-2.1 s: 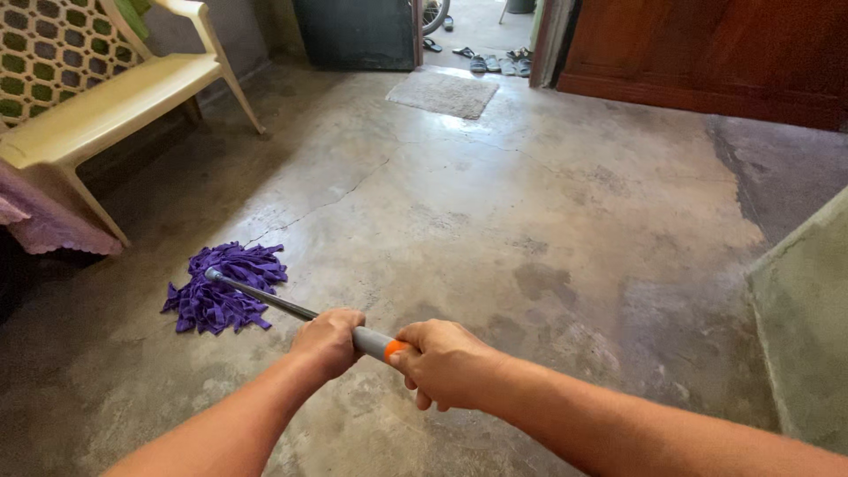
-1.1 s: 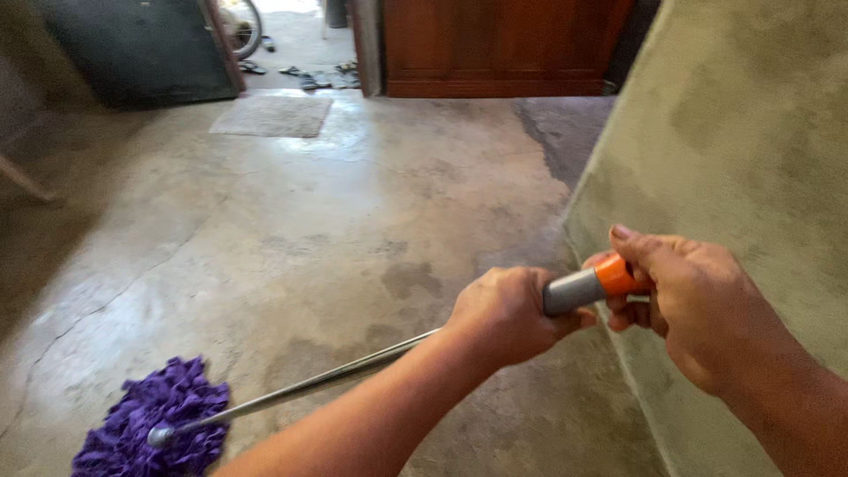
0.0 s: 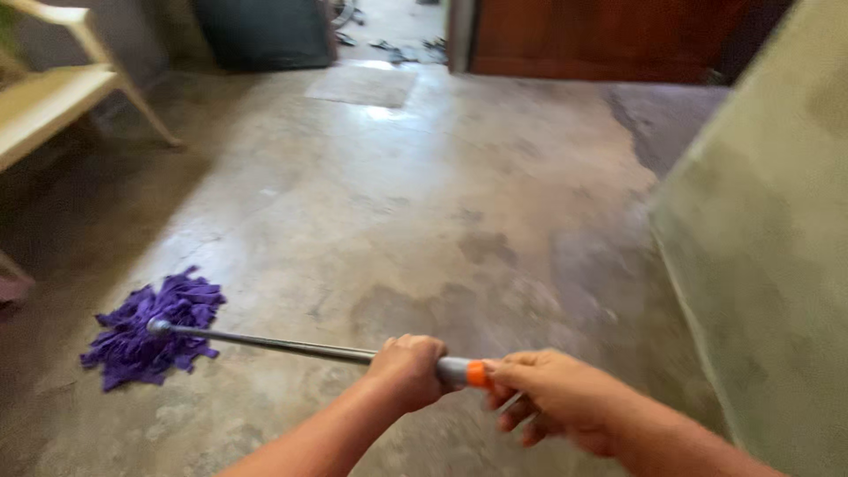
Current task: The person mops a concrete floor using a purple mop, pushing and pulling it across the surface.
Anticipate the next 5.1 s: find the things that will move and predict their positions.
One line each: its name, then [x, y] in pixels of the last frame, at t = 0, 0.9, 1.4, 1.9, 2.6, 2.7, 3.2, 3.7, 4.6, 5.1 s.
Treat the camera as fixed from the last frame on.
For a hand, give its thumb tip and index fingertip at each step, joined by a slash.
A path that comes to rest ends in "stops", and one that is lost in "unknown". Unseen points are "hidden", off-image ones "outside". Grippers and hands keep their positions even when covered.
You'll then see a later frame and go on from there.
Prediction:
purple mop with metal handle: [164, 329] outside [162, 406] [276, 438] outside outside [704, 261] [692, 231] outside [718, 243]
left hand: [457, 384]/[438, 371] outside outside/[470, 469] [489, 459]/[503, 442] outside outside outside outside unknown
right hand: [489, 361]/[491, 392] outside outside outside unknown

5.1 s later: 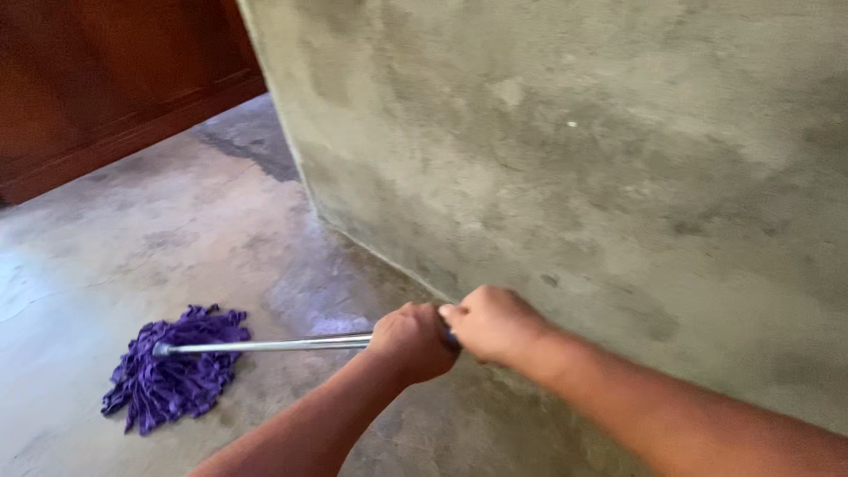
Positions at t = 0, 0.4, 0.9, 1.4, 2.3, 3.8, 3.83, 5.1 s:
purple mop with metal handle: [175, 352] [162, 367] [361, 445] outside [57, 468] outside outside outside
left hand: [458, 341]/[442, 330] [453, 367]/[440, 365] [798, 434]/[726, 399] [563, 405]/[525, 388] [414, 359]/[393, 364] outside outside outside
right hand: [442, 308]/[462, 338] [455, 338]/[480, 370] [791, 364]/[842, 409] [547, 365]/[565, 394] [404, 328]/[444, 334] outside outside outside

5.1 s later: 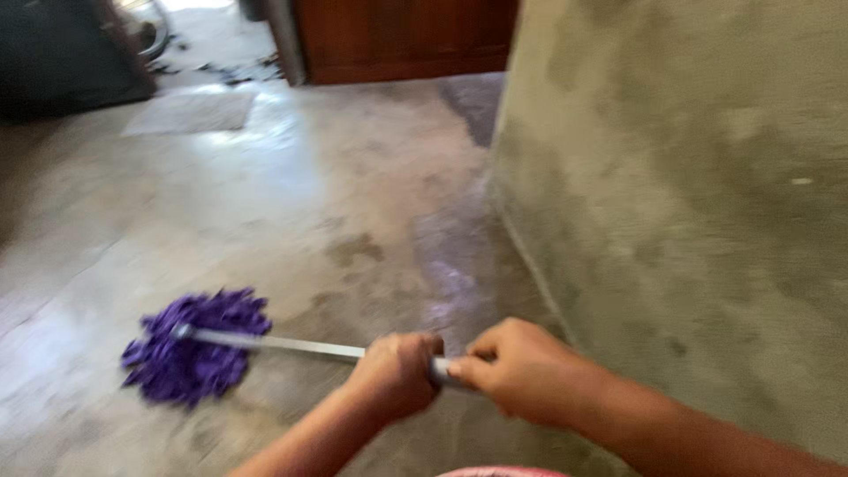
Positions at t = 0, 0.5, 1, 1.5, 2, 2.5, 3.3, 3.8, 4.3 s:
purple mop with metal handle: [196, 339] [122, 325] [243, 391] [283, 394] [100, 356] [128, 356] [441, 269] [283, 225] [344, 286]
left hand: [436, 370]/[433, 366] [347, 365]/[338, 356] [613, 388]/[583, 372] [669, 428]/[623, 400] [343, 378]/[331, 366] [360, 347]/[347, 320] [585, 371]/[573, 355] [417, 349]/[414, 284] [597, 470]/[612, 425]
right hand: [449, 373]/[472, 392] [344, 370]/[363, 364] [644, 356]/[644, 365] [681, 353]/[717, 394] [334, 371]/[361, 389] [411, 338]/[421, 353] [703, 410]/[680, 426] [410, 294]/[417, 319] [601, 420]/[609, 468]

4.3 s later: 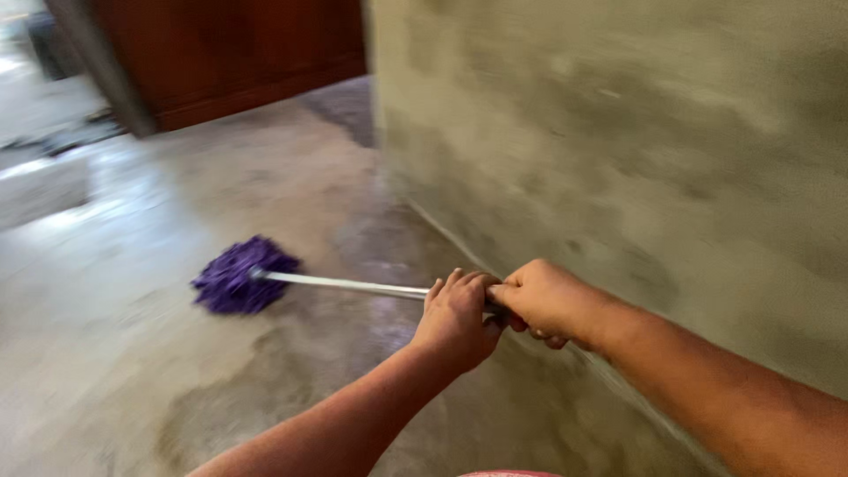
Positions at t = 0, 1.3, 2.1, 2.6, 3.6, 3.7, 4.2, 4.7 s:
purple mop with metal handle: [254, 274] [267, 291] [408, 322] [526, 340] [366, 172] [375, 173] [457, 228] [416, 238]
left hand: [503, 321]/[501, 287] [486, 428]/[484, 412] [694, 460]/[703, 428] outside [474, 280]/[480, 266] [494, 292]/[498, 281] [749, 343]/[715, 330] [680, 279]/[656, 268]
right hand: [492, 285]/[508, 314] [470, 401]/[480, 436] [751, 464]/outside outside [471, 287]/[476, 288] [492, 295]/[495, 292] [801, 334]/[787, 337] [679, 256]/[692, 269]

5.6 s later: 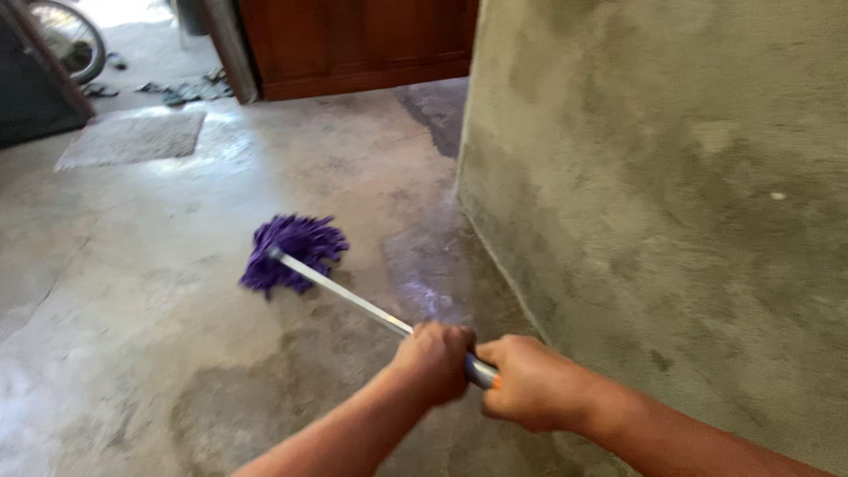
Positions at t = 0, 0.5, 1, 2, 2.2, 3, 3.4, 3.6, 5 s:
purple mop with metal handle: [289, 256] [438, 355] [267, 397] [130, 438] [279, 416] [26, 464] outside outside outside
left hand: [464, 366]/[465, 357] [820, 435]/[754, 396] [543, 369]/[526, 353] [483, 389]/[450, 375] [646, 381]/[607, 361] [348, 373]/[336, 373] [246, 424]/[227, 426] [287, 453]/[267, 452] outside
right hand: [490, 401]/[487, 388] outside/[820, 388] [567, 377]/[558, 357] [508, 393]/[484, 373] [685, 363]/[645, 342] [337, 378]/[354, 373] [249, 463]/[247, 434] outside/[277, 468] outside

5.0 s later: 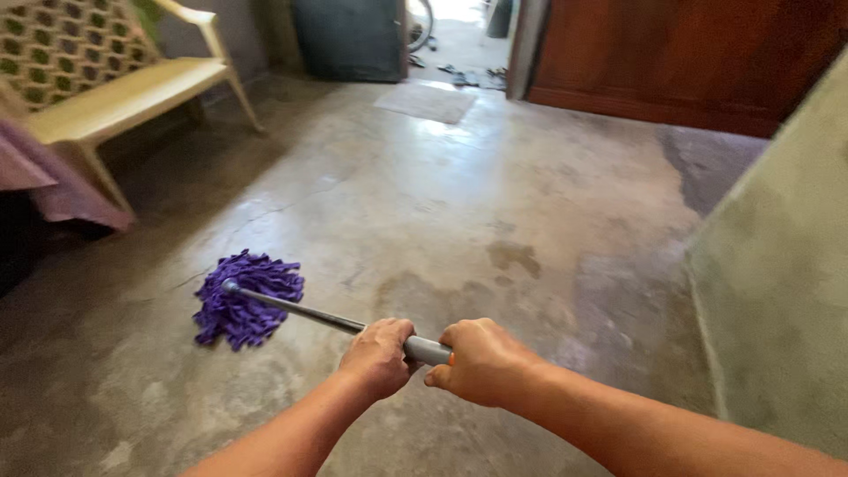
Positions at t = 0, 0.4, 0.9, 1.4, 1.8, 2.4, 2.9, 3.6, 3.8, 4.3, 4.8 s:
purple mop with metal handle: [246, 294] [240, 295] [451, 356] [408, 338] [264, 299] [285, 310] [449, 369] [256, 321] [249, 308] [355, 324] [617, 311]
left hand: [418, 356]/[409, 345] [428, 351]/[421, 334] outside/[836, 418] [701, 428]/[671, 395] [434, 381]/[426, 365] [542, 360]/[524, 341] outside [457, 376]/[441, 368] [417, 374]/[409, 365] [579, 374]/[561, 337] outside/[846, 453]
right hand: [430, 383]/[445, 360] [446, 370]/[462, 350] outside [705, 372]/[715, 400] [430, 379]/[437, 365] [543, 346]/[539, 337] outside [451, 371]/[460, 382] [419, 378]/[425, 393] [665, 378]/[658, 389] outside

